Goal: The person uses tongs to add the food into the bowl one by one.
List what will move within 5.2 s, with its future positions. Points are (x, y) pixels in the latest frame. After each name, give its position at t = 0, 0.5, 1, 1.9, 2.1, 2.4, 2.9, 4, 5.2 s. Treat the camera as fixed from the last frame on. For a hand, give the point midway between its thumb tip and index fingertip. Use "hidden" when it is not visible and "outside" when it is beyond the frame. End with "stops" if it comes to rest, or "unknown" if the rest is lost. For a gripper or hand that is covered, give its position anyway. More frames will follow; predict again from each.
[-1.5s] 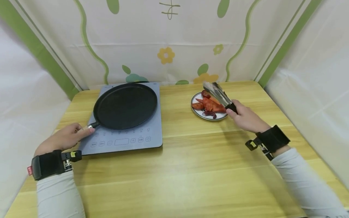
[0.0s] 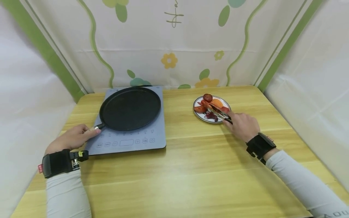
metal tongs with black handles: (224, 116) (224, 114) (223, 113) (198, 106) (191, 105) (180, 105) (169, 108) (167, 105) (182, 115)
small oval chicken piece: (207, 105) (208, 103) (206, 98) (181, 94) (173, 92) (163, 93) (152, 98) (150, 103) (150, 103)
right hand: (228, 120) (227, 120) (224, 117) (199, 115) (193, 115) (182, 114) (170, 116) (171, 113) (186, 121)

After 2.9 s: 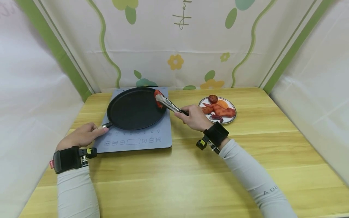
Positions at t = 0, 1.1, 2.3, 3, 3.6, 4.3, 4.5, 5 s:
metal tongs with black handles: (176, 108) (174, 105) (189, 116) (199, 121) (209, 126) (225, 124) (228, 122) (233, 123)
right hand: (177, 116) (177, 114) (192, 122) (204, 128) (214, 132) (231, 129) (234, 128) (239, 128)

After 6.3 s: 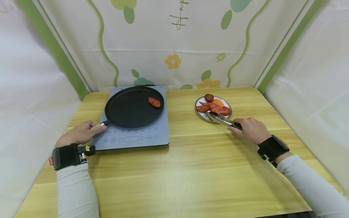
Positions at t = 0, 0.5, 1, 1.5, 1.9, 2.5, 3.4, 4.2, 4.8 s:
metal tongs with black handles: (228, 122) (228, 122) (228, 122) (226, 122) (227, 123) (228, 119) (218, 120) (203, 116) (188, 113)
dark red curved sausage: (212, 116) (212, 116) (212, 116) (211, 115) (211, 115) (209, 111) (198, 111) (181, 108) (166, 106)
right hand: (232, 127) (231, 127) (231, 129) (230, 129) (231, 130) (232, 127) (222, 128) (207, 125) (192, 121)

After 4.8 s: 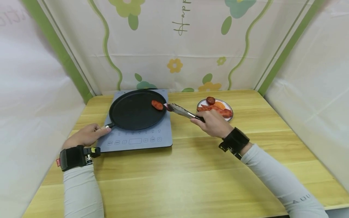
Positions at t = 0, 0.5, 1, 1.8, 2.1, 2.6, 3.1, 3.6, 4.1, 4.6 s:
metal tongs with black handles: (190, 115) (179, 114) (173, 113) (172, 116) (171, 118) (169, 121) (175, 122) (184, 126) (196, 130) (211, 132)
dark red curved sausage: (169, 108) (159, 109) (156, 110) (155, 110) (155, 111) (151, 114) stops
right hand: (195, 123) (183, 121) (179, 118) (177, 120) (176, 122) (173, 125) (179, 127) (188, 131) (199, 136) (214, 138)

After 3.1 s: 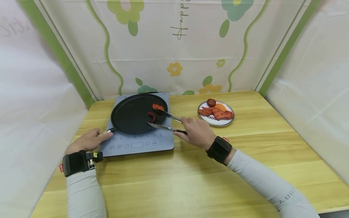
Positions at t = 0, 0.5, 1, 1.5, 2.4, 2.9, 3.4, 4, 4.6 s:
metal tongs with black handles: (176, 124) (184, 128) (197, 132) (211, 134) (235, 133) (246, 128) (246, 124) (240, 124) (239, 126)
right hand: (179, 129) (189, 133) (200, 138) (214, 139) (240, 140) (250, 135) (251, 131) (246, 131) (244, 133)

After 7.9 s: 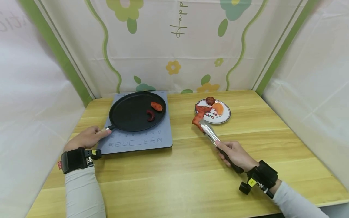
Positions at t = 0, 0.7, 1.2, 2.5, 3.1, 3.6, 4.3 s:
metal tongs with black handles: (217, 143) (209, 142) (200, 141) (169, 130) (161, 127) (157, 127) (152, 124)
large bent chicken wing: (198, 118) (189, 116) (179, 115) (148, 108) (142, 111) stops
right hand: (217, 148) (208, 146) (199, 145) (169, 136) (160, 132) (155, 131) (159, 132)

